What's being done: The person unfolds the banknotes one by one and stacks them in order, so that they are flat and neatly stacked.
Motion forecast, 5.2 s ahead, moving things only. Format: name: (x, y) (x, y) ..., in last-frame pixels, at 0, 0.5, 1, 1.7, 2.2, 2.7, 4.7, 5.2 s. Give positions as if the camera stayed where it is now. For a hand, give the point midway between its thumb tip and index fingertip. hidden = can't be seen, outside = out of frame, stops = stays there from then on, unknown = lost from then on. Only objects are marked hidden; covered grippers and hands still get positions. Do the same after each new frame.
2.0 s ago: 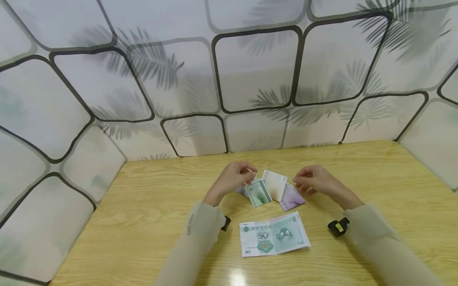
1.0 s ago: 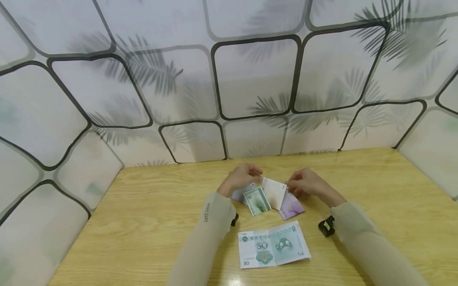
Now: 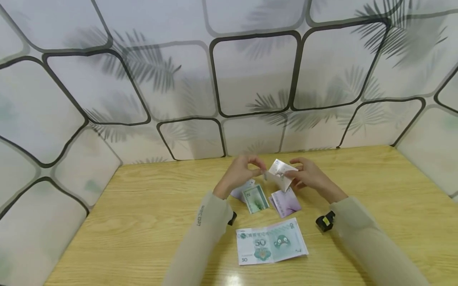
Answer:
beige-pink 20 banknote: (280, 174) (276, 175) (273, 176) (270, 184) (270, 191) (270, 202) (269, 224) (272, 246)
left hand: (264, 171) (254, 173) (248, 173) (247, 176) (246, 192) (246, 203) (248, 226) (259, 238)
right hand: (287, 168) (287, 169) (287, 168) (287, 177) (289, 183) (290, 196) unknown

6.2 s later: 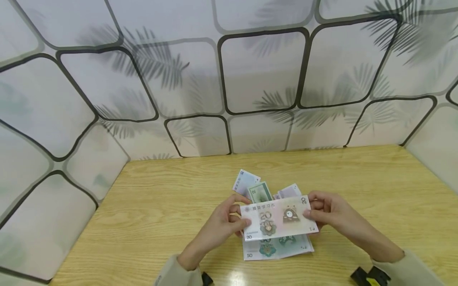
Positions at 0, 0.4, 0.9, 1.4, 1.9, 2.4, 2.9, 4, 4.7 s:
beige-pink 20 banknote: (278, 218) (278, 221) (277, 230) (279, 239) (274, 240) (273, 240) (279, 238) (273, 236) (273, 236)
left hand: (250, 212) (250, 214) (250, 223) (250, 236) (251, 237) (246, 233) (250, 234) (241, 209) (233, 184)
right hand: (302, 209) (301, 206) (299, 214) (297, 223) (298, 228) (299, 221) (297, 221) (301, 200) (292, 175)

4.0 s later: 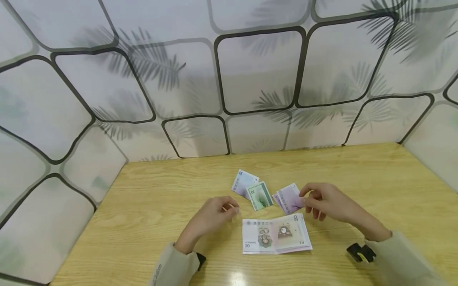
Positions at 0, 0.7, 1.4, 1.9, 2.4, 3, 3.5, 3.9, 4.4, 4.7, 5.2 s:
blue 10 banknote: (244, 183) (244, 183) (244, 183) (244, 183) (245, 183) (244, 176) (246, 166) (254, 183) (251, 182) (253, 184) (259, 186)
left hand: (240, 209) (231, 185) (232, 180) (232, 179) (235, 179) (232, 174) (232, 176) (236, 179) stops
right hand: (300, 199) (290, 174) (273, 172) (263, 179) (258, 181) (253, 175) (258, 163) (260, 169) (265, 170) (266, 179) (272, 180)

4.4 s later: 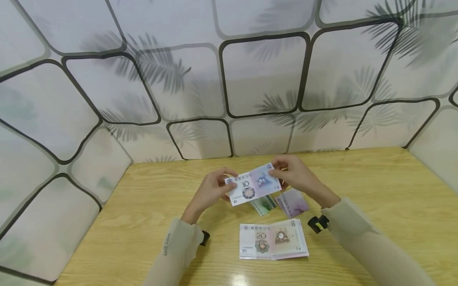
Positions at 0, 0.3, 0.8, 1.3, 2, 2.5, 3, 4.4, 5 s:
blue 10 banknote: (253, 184) (255, 187) (262, 189) (262, 195) (265, 200) (264, 198) (264, 202) (271, 223) (272, 221)
left hand: (237, 182) (239, 181) (240, 184) (245, 187) (261, 190) (249, 187) (243, 195) (245, 215) (244, 213)
right hand: (268, 173) (269, 182) (275, 183) (278, 190) (268, 196) (277, 196) (288, 198) (296, 214) (298, 215)

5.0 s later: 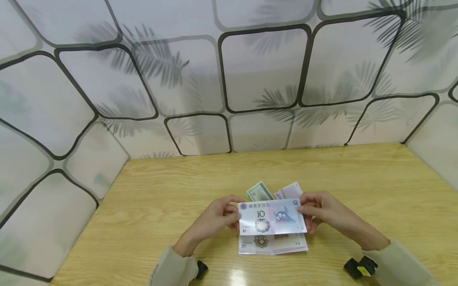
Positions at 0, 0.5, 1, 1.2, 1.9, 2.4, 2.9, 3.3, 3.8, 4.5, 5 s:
blue 10 banknote: (271, 218) (273, 228) (273, 231) (274, 231) (272, 234) stops
purple 5 banknote: (289, 191) (289, 191) (289, 191) (289, 191) (289, 191) (289, 191) (289, 191) (289, 191) (289, 191) (289, 191) (295, 199)
left hand: (243, 210) (244, 221) (245, 219) (244, 219) (243, 224) (245, 223) (242, 209) (245, 198) (254, 190) (271, 195) (281, 196)
right hand: (297, 211) (297, 217) (295, 221) (295, 221) (294, 224) (294, 223) (304, 201) (310, 193) (309, 188) (304, 188) (301, 191)

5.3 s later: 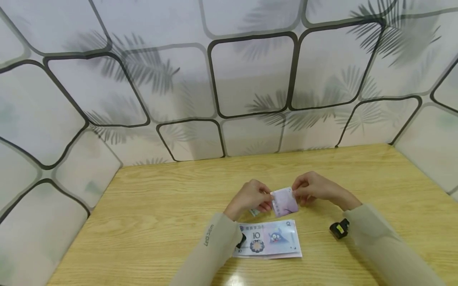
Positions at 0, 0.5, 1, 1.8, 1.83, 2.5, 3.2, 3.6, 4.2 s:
purple 5 banknote: (284, 202) (281, 197) (279, 184) (267, 187) (267, 187) (272, 198) (270, 199) (271, 210) (272, 214)
left hand: (274, 198) (270, 190) (262, 187) (247, 185) (247, 184) (251, 198) (246, 195) (256, 201) (264, 204)
right hand: (292, 195) (290, 193) (288, 176) (285, 182) (285, 182) (284, 193) (283, 196) (277, 206) (274, 212)

